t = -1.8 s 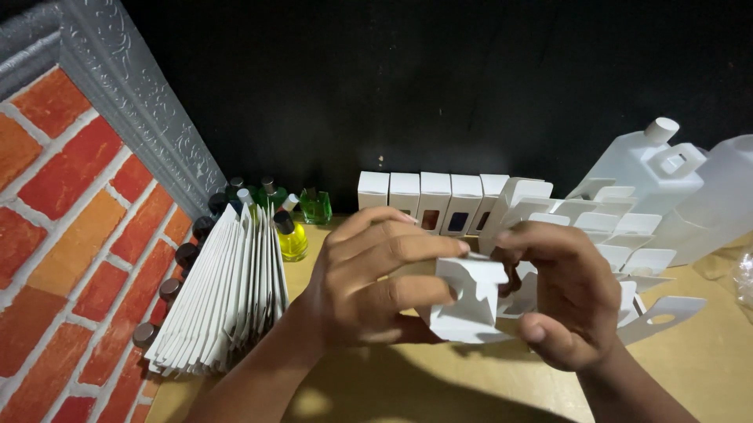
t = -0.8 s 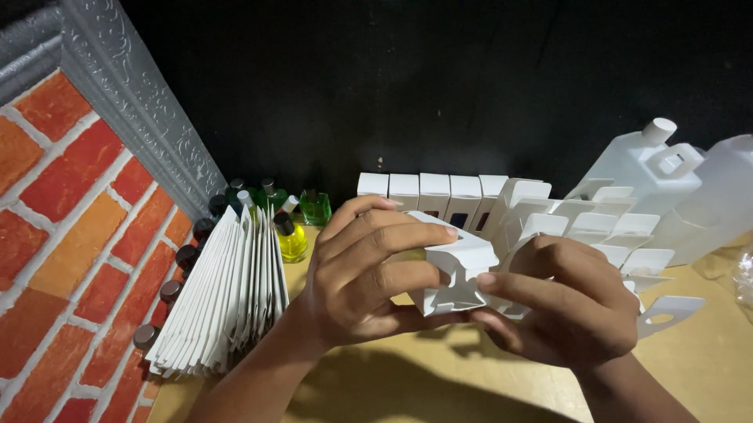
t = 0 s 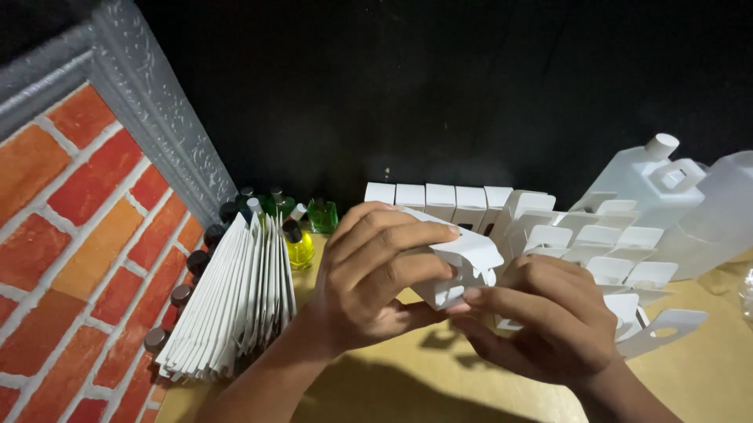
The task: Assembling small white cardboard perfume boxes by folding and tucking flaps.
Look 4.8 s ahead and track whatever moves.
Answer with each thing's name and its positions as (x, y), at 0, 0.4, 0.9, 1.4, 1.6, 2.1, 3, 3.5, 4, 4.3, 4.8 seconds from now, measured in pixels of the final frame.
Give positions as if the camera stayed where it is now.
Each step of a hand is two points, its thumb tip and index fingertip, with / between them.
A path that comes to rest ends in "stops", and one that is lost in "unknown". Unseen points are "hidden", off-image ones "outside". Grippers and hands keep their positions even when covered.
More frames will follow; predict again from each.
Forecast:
small white cardboard box: (453, 261) (455, 265) (453, 264) (451, 262) (448, 263) (451, 263) (450, 268) (456, 291) (464, 300) (464, 297) (457, 297)
left hand: (471, 304)/(447, 263) (469, 315)/(451, 268) (466, 309)/(448, 260) (467, 304)/(447, 260) (462, 302)/(443, 257) (464, 307)/(447, 262) (458, 311)/(447, 275) (461, 327)/(461, 301) (470, 339)/(450, 301) (464, 331)/(449, 305) (466, 311)/(468, 332)
right hand: (452, 315)/(473, 290) (452, 317)/(484, 290) (456, 317)/(470, 289) (470, 312)/(469, 286) (467, 319)/(467, 291) (467, 303)/(471, 289) (465, 312)/(486, 289) (463, 350)/(476, 287) (477, 346)/(508, 287) (491, 330)/(518, 282) (491, 338)/(503, 307)

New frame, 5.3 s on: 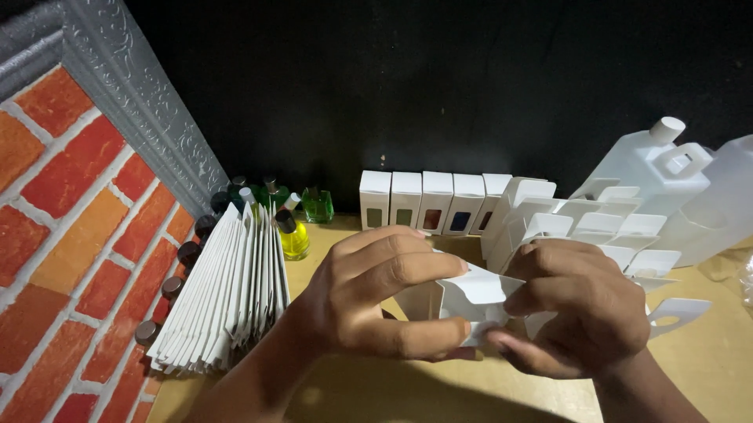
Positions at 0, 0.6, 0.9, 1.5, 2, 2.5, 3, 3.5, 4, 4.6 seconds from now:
small white cardboard box: (456, 300) (457, 300) (455, 297) (456, 311) (457, 306) (459, 307) (456, 307) (457, 307) (458, 302) (447, 288)
left hand: (472, 332)/(463, 328) (449, 334)/(433, 305) (451, 332)/(437, 305) (458, 353)/(446, 315) (464, 351)/(449, 307) (465, 333)/(448, 305) (468, 351)/(446, 305) (465, 345)/(444, 305) (471, 353)/(447, 302) (463, 323)/(446, 277)
right hand: (489, 332)/(515, 304) (465, 345)/(473, 315) (458, 339)/(464, 303) (489, 355)/(482, 300) (483, 332)/(483, 307) (496, 332)/(505, 320) (488, 329)/(484, 307) (493, 330)/(491, 309) (477, 327)/(476, 311) (454, 328)/(468, 289)

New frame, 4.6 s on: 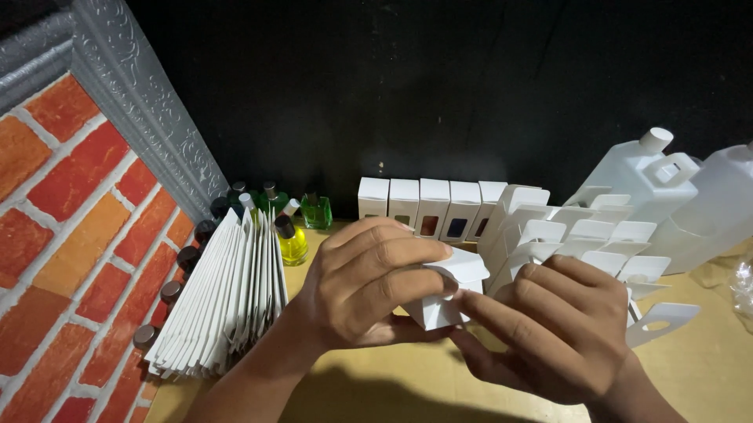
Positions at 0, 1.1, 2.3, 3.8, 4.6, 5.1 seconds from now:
small white cardboard box: (444, 289) (442, 290) (439, 275) (442, 278) (441, 278) (432, 273)
left hand: (459, 323)/(443, 278) (464, 327)/(440, 272) (455, 314)/(430, 275) (455, 313)/(438, 269) (453, 320)/(432, 270) (438, 316)/(415, 267)
right hand: (451, 329)/(465, 291) (448, 320)/(467, 293) (436, 325)/(457, 276) (433, 328)/(462, 281) (427, 336)/(459, 286) (450, 328)/(471, 294)

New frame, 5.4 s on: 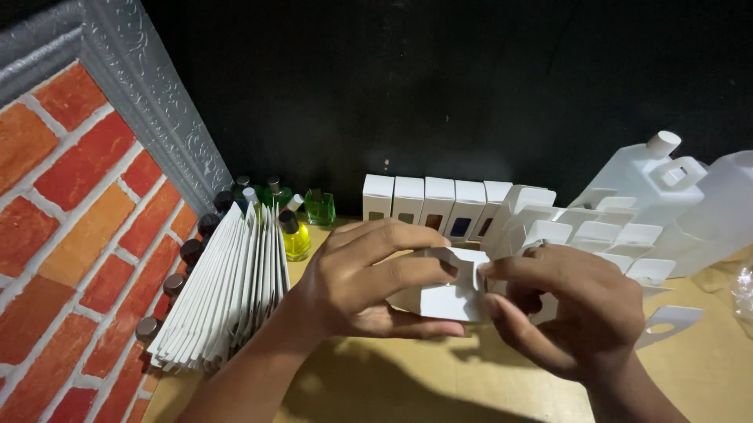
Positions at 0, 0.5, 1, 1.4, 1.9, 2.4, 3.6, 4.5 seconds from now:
left hand: (463, 333)/(444, 273) (461, 334)/(446, 288) (459, 339)/(446, 292) (459, 339)/(439, 294) (464, 346)/(448, 292) (463, 337)/(457, 294) (469, 334)/(458, 251) (461, 354)/(455, 301)
right hand: (490, 295)/(494, 274) (472, 301)/(479, 278) (475, 302)/(482, 286) (470, 300)/(472, 286) (479, 294)/(492, 289) (485, 288)/(504, 282) (494, 293)/(494, 248) (451, 340)/(468, 304)

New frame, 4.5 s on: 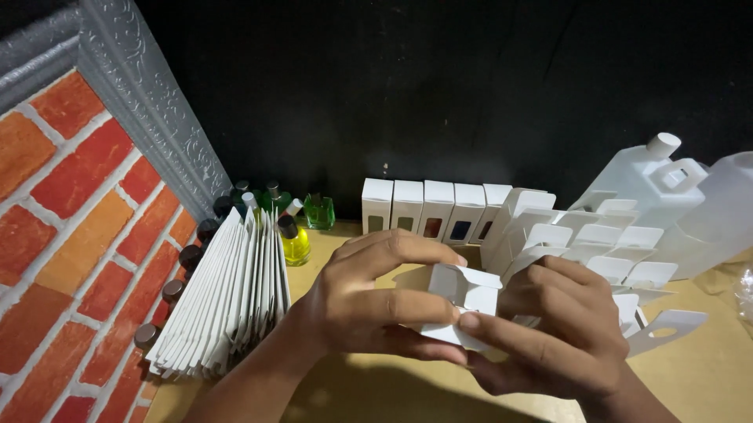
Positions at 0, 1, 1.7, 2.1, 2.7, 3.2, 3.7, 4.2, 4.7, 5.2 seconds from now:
small white cardboard box: (454, 303) (453, 302) (447, 300) (452, 305) (458, 327) (460, 323) (460, 312) (454, 325) (455, 299) (454, 312)
left hand: (460, 364)/(453, 311) (461, 365)/(442, 303) (460, 361)/(439, 289) (455, 358)/(451, 298) (453, 368)/(466, 313) (450, 367)/(466, 314) (440, 358)/(460, 260) (437, 359)/(471, 238) (449, 364)/(467, 260) (444, 368)/(476, 273)
right hand: (450, 349)/(467, 312) (444, 343)/(476, 298) (446, 344)/(490, 307) (483, 373)/(505, 328) (481, 380)/(481, 319) (473, 380)/(483, 317) (484, 369)/(553, 325) (472, 374)/(481, 307) (468, 348)/(491, 291) (474, 359)/(487, 309)

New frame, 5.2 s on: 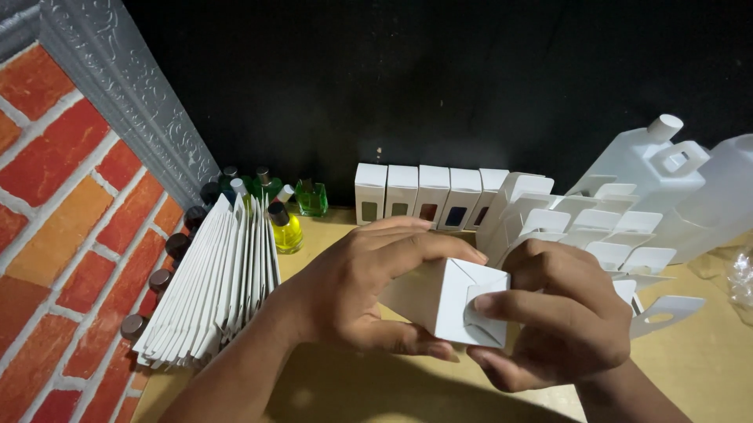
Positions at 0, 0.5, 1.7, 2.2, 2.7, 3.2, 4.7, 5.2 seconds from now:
small white cardboard box: (451, 300) (451, 310) (448, 325) (445, 327) (444, 331) (443, 327) (433, 308) (430, 308)
left hand: (441, 357)/(474, 259) (432, 356)/(479, 275) (433, 368)/(481, 287) (430, 367)/(479, 286) (433, 376)/(480, 292) (438, 370)/(487, 289) (439, 338)/(456, 257) (437, 336)/(456, 260)
right hand: (471, 347)/(485, 296) (483, 366)/(487, 303) (502, 360)/(495, 331) (490, 362)/(482, 331) (472, 392)/(490, 340) (465, 378)/(478, 341) (447, 351)/(446, 274) (445, 335)/(427, 280)

